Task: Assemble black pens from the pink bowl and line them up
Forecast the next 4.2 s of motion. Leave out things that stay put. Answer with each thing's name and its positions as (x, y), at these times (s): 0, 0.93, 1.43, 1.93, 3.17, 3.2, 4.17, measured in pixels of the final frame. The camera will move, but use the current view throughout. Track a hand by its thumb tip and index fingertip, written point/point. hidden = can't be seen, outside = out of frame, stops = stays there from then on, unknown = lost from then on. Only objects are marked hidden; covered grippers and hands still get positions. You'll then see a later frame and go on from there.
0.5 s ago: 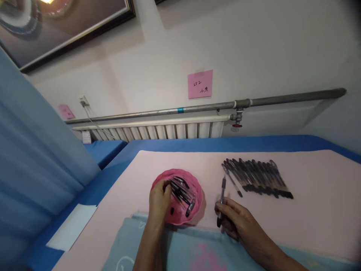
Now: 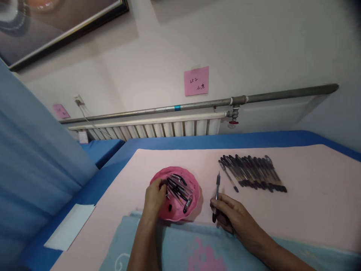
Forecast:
black pen: (217, 197) (215, 198) (208, 211) (209, 208) (207, 209) (207, 209) (206, 215)
left hand: (163, 185)/(168, 183) (168, 196)/(172, 193) (177, 185)/(178, 184) (179, 190)/(182, 189) (164, 192)/(167, 189) (164, 192)/(167, 189) unknown
right hand: (210, 198)/(216, 209) (209, 201)/(215, 211) (204, 218)/(211, 226) (204, 213)/(214, 220) (203, 213)/(212, 221) (203, 213)/(213, 222) (202, 220)/(211, 227)

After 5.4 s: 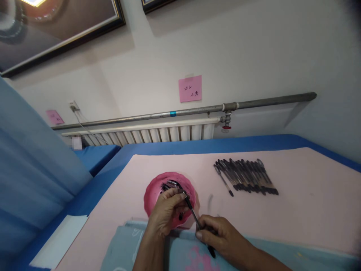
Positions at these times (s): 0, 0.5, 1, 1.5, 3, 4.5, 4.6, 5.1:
black pen: (199, 223) (198, 222) (197, 218) (196, 216) (195, 217) (199, 211) (199, 211) (201, 203)
black and clear pen cap: (182, 215) (182, 215) (182, 215) (182, 215) (182, 215) (183, 209) (183, 209) (172, 192)
left hand: (187, 193)/(184, 193) (188, 192)/(185, 193) (184, 188)/(181, 190) (184, 188)/(180, 190) (185, 190)/(182, 193) (185, 212)/(183, 213) (184, 211)/(183, 211) (173, 189)/(174, 189)
right hand: (197, 232)/(205, 238) (199, 227)/(203, 229) (200, 224)/(200, 227) (200, 227)/(199, 223) (201, 227)/(198, 222) (204, 218)/(200, 216) (204, 218)/(199, 216) (207, 207)/(199, 204)

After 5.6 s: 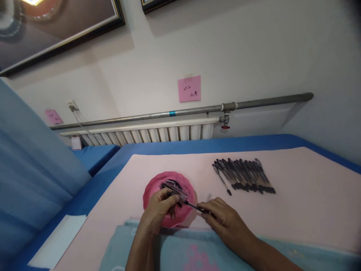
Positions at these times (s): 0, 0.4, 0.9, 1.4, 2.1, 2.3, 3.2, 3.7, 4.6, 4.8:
black pen: (197, 209) (200, 215) (194, 212) (207, 189) (219, 181) (219, 181) (220, 184) stops
clear-barrelled pen: hidden hidden hidden hidden hidden hidden (201, 195) (206, 201) (194, 214) (194, 216)
black and clear pen cap: (180, 199) (182, 202) (179, 197) (198, 175) (214, 172) stops
left hand: (180, 195)/(180, 198) (184, 198)/(180, 203) (180, 193)/(177, 198) (179, 190)/(180, 194) (167, 192)/(170, 192) (170, 199)/(174, 198) (197, 204)/(196, 204) (166, 198)/(165, 199) (167, 184)/(165, 186) (173, 188)/(172, 189)
right hand: (204, 212)/(195, 207) (205, 220)/(200, 219) (203, 220)/(197, 220) (213, 197)/(210, 195) (224, 192)/(219, 191) (220, 195)/(214, 193) (203, 201)/(199, 203) (204, 199)/(208, 209) (199, 221)/(199, 226) (199, 221)/(198, 227)

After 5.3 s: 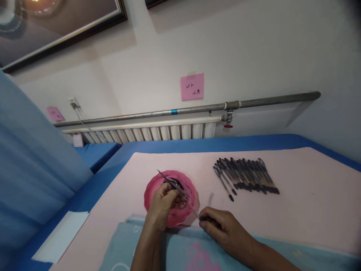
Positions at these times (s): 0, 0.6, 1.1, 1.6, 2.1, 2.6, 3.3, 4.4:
clear-barrelled pen: (197, 215) (204, 218) (206, 216) (205, 216) (206, 217) (204, 217) (204, 218) (199, 217)
thin black ink refill: (170, 182) (188, 185) (200, 201) (199, 201) (200, 203) (198, 204) (198, 204) (193, 209)
left hand: (180, 190)/(180, 189) (180, 190)/(181, 192) (174, 199)/(182, 196) (182, 204)/(189, 203) (154, 186)/(156, 186) unknown
right hand: (201, 221)/(201, 226) (202, 216)/(203, 221) (204, 217)/(205, 217) (204, 217)/(205, 216) (203, 217)/(205, 217) (202, 216)/(203, 217) (202, 217)/(202, 218) (202, 220)/(199, 224)

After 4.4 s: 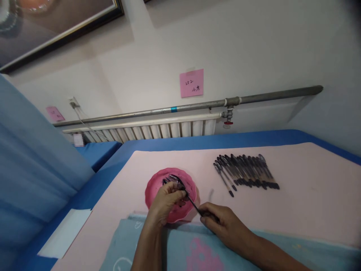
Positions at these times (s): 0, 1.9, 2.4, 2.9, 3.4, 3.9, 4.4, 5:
clear-barrelled pen: (200, 212) (205, 208) (204, 208) (205, 209) (207, 203) (207, 205) (210, 202) (209, 201)
small black end plug: hidden (178, 202) (183, 201) (189, 201) (196, 201) (185, 195) (175, 189) (202, 203)
left hand: (187, 191)/(184, 189) (170, 199)/(172, 196) (173, 200)/(174, 197) (174, 198)/(175, 198) (194, 205)/(197, 205) (171, 184)/(170, 178) (178, 187)/(180, 177) (200, 201)/(203, 183)
right hand: (202, 216)/(199, 219) (203, 208)/(201, 208) (202, 209)/(201, 209) (202, 210)/(201, 209) (205, 203)/(206, 201) (205, 206)/(207, 206) (209, 203)/(210, 204) (204, 201)/(204, 199)

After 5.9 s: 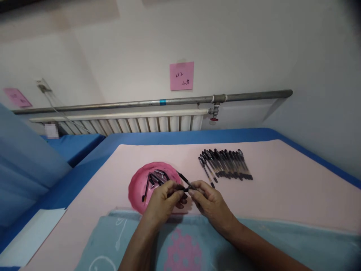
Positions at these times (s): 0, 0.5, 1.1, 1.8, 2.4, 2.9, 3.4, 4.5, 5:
clear-barrelled pen: (195, 189) (197, 186) (196, 183) (202, 184) (214, 186) (214, 190) (205, 188) (205, 187) (214, 183)
small black end plug: (185, 190) (171, 183) (175, 186) (179, 189) (185, 192) (189, 195) (186, 193) (188, 195) (201, 193)
left hand: (187, 190)/(186, 190) (171, 182)/(170, 185) (173, 187)/(172, 182) (179, 190)/(176, 188) (183, 193)/(181, 190) (188, 195)/(185, 193) (182, 182)/(185, 197) (187, 185)/(190, 202) (184, 202)/(187, 206)
right hand: (189, 189)/(189, 191) (191, 184)/(192, 185) (193, 183)/(190, 182) (198, 182)/(196, 187) (214, 181)/(210, 184) (212, 188)/(208, 185) (207, 183)/(203, 184) (206, 182)/(203, 185) (214, 173)/(216, 184)

